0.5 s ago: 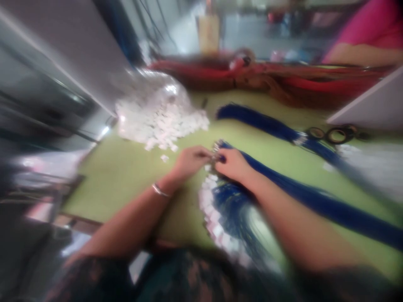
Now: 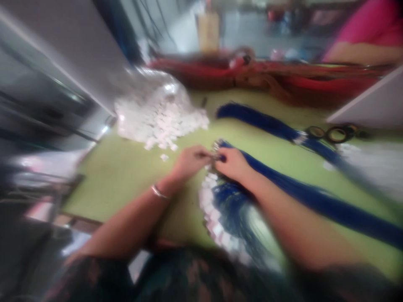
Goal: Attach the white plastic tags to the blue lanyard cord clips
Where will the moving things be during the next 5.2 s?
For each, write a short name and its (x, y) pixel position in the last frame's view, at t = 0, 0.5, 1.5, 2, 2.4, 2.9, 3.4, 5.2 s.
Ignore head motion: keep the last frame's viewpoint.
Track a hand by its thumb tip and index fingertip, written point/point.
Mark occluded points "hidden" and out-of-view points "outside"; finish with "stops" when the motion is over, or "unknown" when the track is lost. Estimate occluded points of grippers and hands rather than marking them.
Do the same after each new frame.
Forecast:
small white plastic tag: (164, 157) (164, 157) (180, 147) (187, 143) (208, 157) (210, 158) (210, 156) hidden
small white plastic tag: hidden hidden hidden hidden (160, 152) (160, 152) (160, 152) (182, 147)
left hand: (212, 159)/(212, 158) (213, 160)/(213, 158) (194, 158)/(194, 157) (188, 147)/(190, 144) (210, 158)/(209, 158) (211, 159)/(211, 155) (210, 156)/(206, 155) (181, 148)/(180, 147)
right hand: (215, 163)/(216, 164) (216, 162)/(216, 162) (213, 161)/(212, 156) (216, 159)/(214, 158) stops

